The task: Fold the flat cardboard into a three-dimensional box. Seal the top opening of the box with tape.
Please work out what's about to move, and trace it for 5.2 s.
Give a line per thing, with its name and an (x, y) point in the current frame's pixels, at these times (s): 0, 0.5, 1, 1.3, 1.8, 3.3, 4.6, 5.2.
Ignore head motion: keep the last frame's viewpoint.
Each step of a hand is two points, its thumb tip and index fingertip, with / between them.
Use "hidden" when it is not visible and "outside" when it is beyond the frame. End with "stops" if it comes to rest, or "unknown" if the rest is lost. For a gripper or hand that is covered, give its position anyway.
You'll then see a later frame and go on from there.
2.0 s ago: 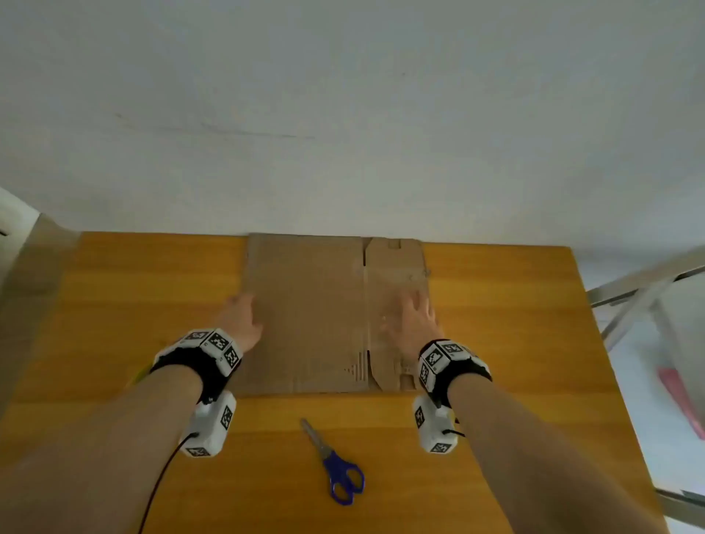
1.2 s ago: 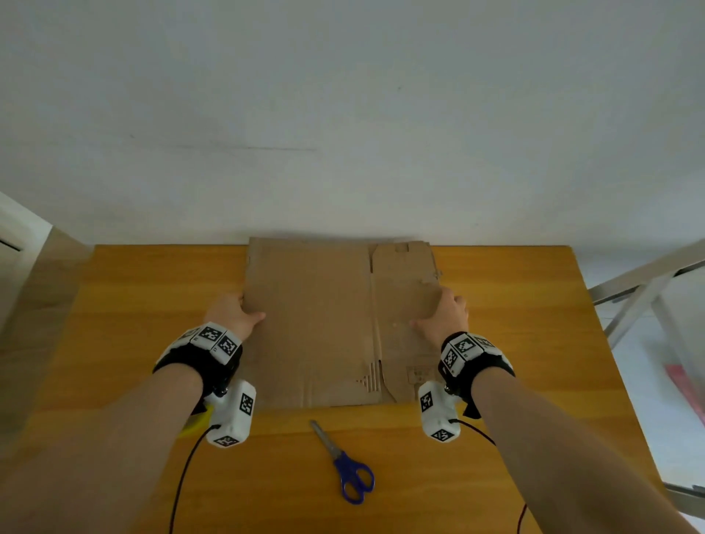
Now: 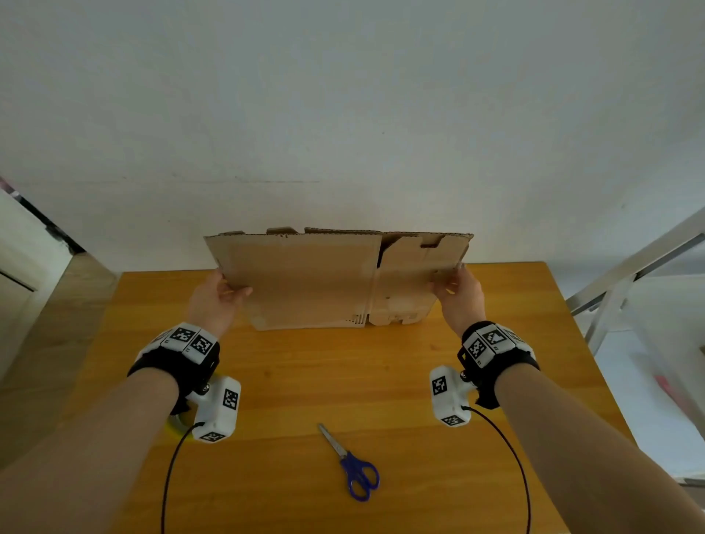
brown cardboard box: (339, 279) (339, 281) (332, 283) (334, 289) (338, 303) (331, 313) stops
left hand: (252, 288)/(240, 274) (240, 275)/(241, 266) (249, 288)/(245, 270) (239, 276)/(252, 283) (252, 279)/(264, 279) (257, 282)/(271, 266) (283, 295)/(264, 267) (225, 376)/(229, 368)
right hand: (433, 283)/(438, 270) (428, 286)/(433, 268) (409, 302)/(410, 273) (412, 303)/(412, 283) (418, 284)/(401, 282) (386, 284)/(385, 274) (314, 310)/(333, 264) (312, 317)/(331, 274)

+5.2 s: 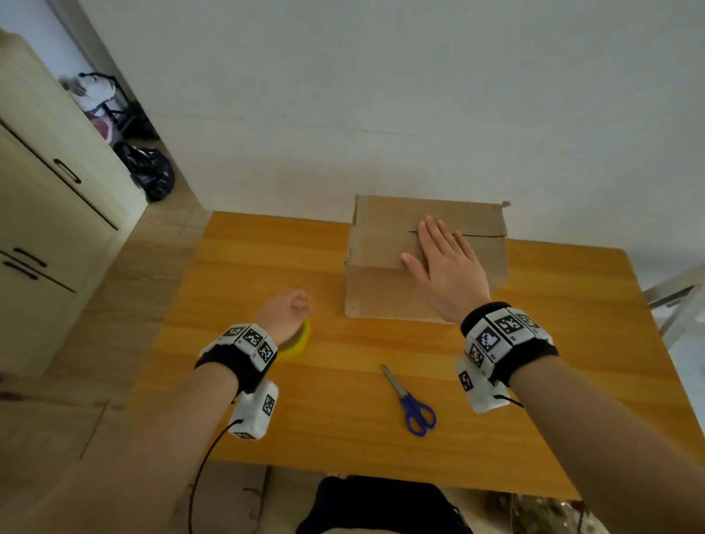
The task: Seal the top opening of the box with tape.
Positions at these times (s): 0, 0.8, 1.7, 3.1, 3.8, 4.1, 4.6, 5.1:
yellow tape roll: (287, 335) (281, 318) (365, 203) (408, 222) (418, 219) (419, 222) (443, 222) (466, 206)
left hand: (310, 304)/(312, 300) (292, 332)/(293, 314) (370, 221)/(368, 194) (416, 240)/(413, 219) (430, 243)/(444, 205) (433, 247)/(447, 212) (404, 251)/(438, 209) (439, 218)/(413, 171)
right hand: (406, 255)/(422, 221) (410, 253)/(412, 223) (408, 252)/(410, 224) (444, 222)/(441, 227) (449, 214)/(449, 217) (450, 231)/(454, 229) (470, 225)/(467, 229) (486, 221)/(480, 225)

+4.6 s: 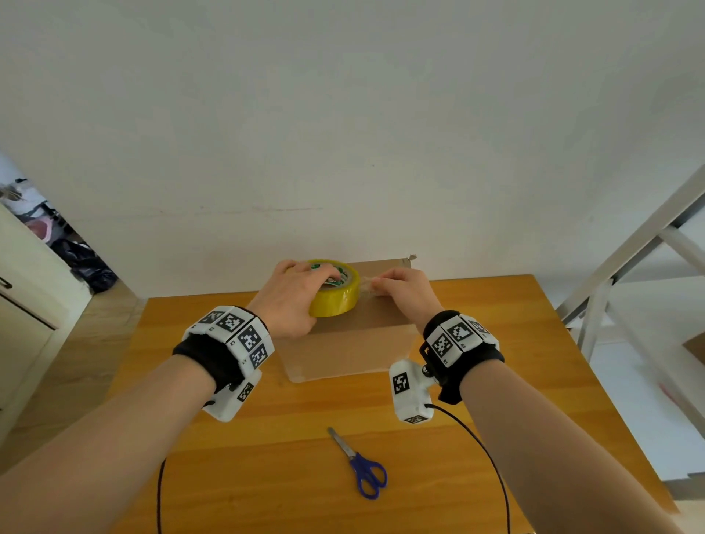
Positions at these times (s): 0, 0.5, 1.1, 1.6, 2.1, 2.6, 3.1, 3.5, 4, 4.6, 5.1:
yellow tape roll: (328, 287) (345, 271) (345, 262) (353, 259) (359, 259) (362, 260) (355, 259) (354, 257) (350, 259) (358, 261) (360, 264)
left hand: (317, 313)/(340, 272) (343, 279)/(315, 242) (324, 266)/(316, 263) (332, 261)/(332, 264) (344, 256)/(334, 262) (345, 255)/(331, 257) (343, 249)/(335, 258) (345, 243)/(332, 260) (337, 245)/(321, 257) (348, 252)/(328, 259) (354, 257)/(326, 258)
right hand: (373, 280)/(371, 284) (386, 275)/(384, 278) (403, 268)/(396, 273) (414, 266)/(411, 271) (432, 273)/(429, 276) (430, 277)/(425, 278) (419, 275)/(418, 279) (416, 277)/(416, 279) (412, 278)/(412, 282) (417, 280)/(416, 282) (408, 286)/(417, 291)

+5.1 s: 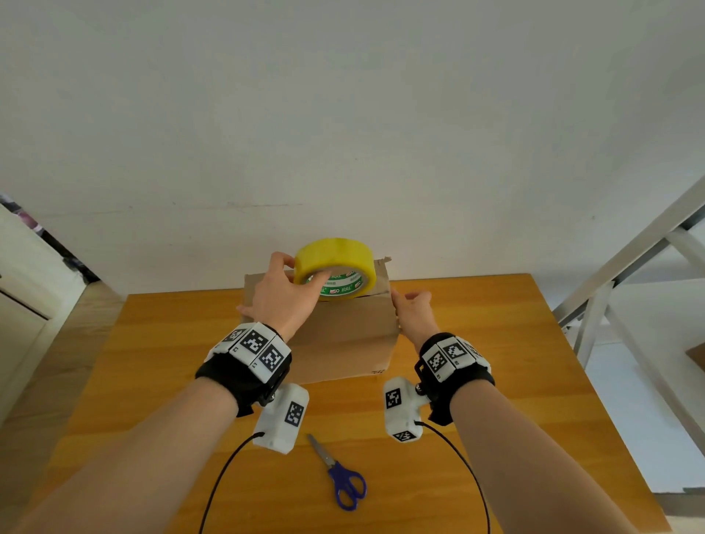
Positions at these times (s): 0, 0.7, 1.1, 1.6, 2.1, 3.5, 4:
brown cardboard box: (329, 323) (331, 326) (330, 329) (327, 328) (316, 329) stops
yellow tape roll: (336, 269) (343, 271) (344, 270) (299, 276) (304, 279) (276, 283) (278, 284)
left hand: (329, 261)/(301, 261) (320, 275)/(313, 282) (326, 270)/(313, 285) (276, 277)/(263, 263) (285, 282)/(270, 265) (254, 286)/(243, 273) (252, 285)/(242, 278)
right hand: (392, 290)/(403, 295) (350, 352)/(380, 264) (352, 353)/(374, 266) (356, 351)/(377, 268) (332, 351)/(363, 270) (290, 357)/(323, 275) (290, 358)/(318, 276)

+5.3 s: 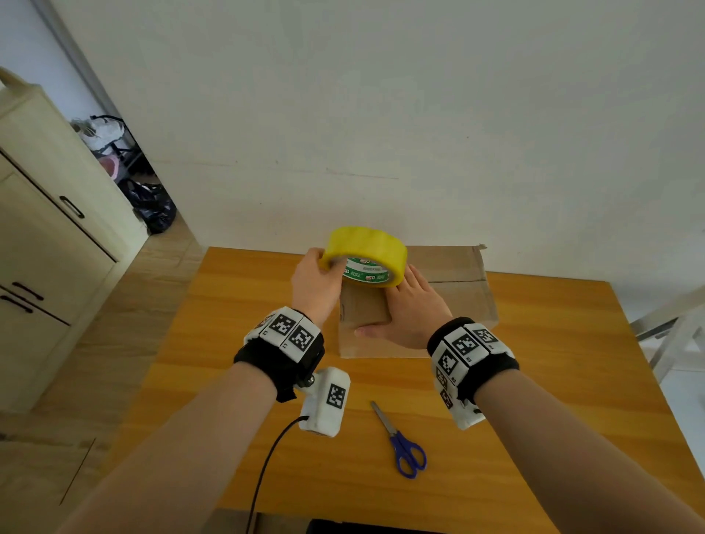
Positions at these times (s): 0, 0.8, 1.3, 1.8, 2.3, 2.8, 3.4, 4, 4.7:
brown cardboard box: (415, 301) (414, 301) (412, 300) (411, 301) (414, 294) (419, 288) (420, 285) (408, 289) (410, 289)
yellow tape roll: (366, 257) (320, 254) (289, 273) (299, 281) (306, 294) (318, 308) (316, 325) (315, 333) (316, 333)
left hand: (345, 253)/(340, 259) (295, 256)/(297, 252) (266, 275)/(263, 267) (281, 283)/(271, 263) (323, 312)/(300, 292) (330, 295)/(326, 297) (340, 320)/(341, 293) (336, 323)/(341, 300) (334, 327)/(339, 298)
right hand: (353, 329)/(373, 258) (355, 330)/(380, 255) (356, 329)/(379, 255) (325, 329)/(348, 250) (342, 309)/(342, 260) (364, 308)/(352, 263) (368, 313)/(359, 262) (364, 341)/(371, 270) (402, 416)/(409, 406)

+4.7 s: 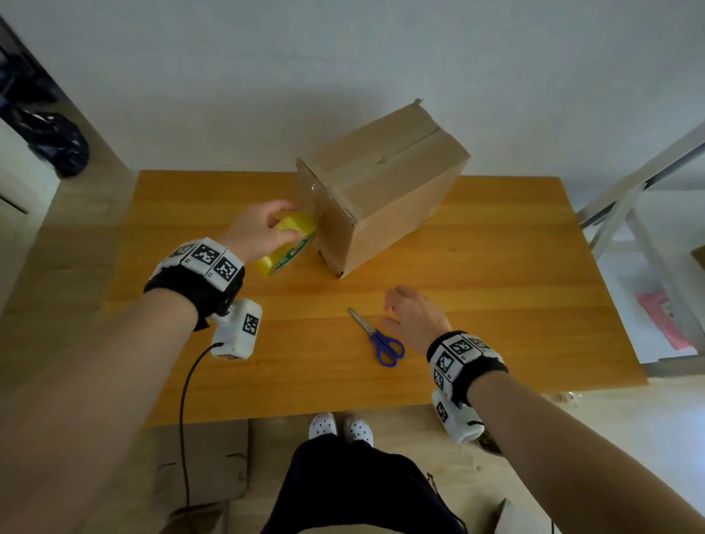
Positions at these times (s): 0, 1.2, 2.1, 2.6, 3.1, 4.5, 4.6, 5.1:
yellow tape roll: (286, 242) (275, 248) (267, 247) (269, 240) (267, 234) (284, 288) stops
blue-handled scissors: (378, 338) (347, 304) (327, 248) (334, 247) (350, 246) (352, 242) (353, 243) (349, 250)
left hand: (305, 232)/(306, 203) (305, 224)/(298, 210) (302, 219)/(297, 209) (304, 216)/(297, 207) (285, 243)/(284, 227) (283, 205)/(301, 171) (295, 183)/(320, 165) (318, 189)/(339, 186)
right hand: (381, 314)/(387, 305) (350, 326)/(356, 331) (323, 255)/(334, 274) (333, 257)/(342, 271) (353, 255)/(352, 269) (351, 253)/(360, 264) (352, 256)/(363, 267) (343, 266)/(359, 277)

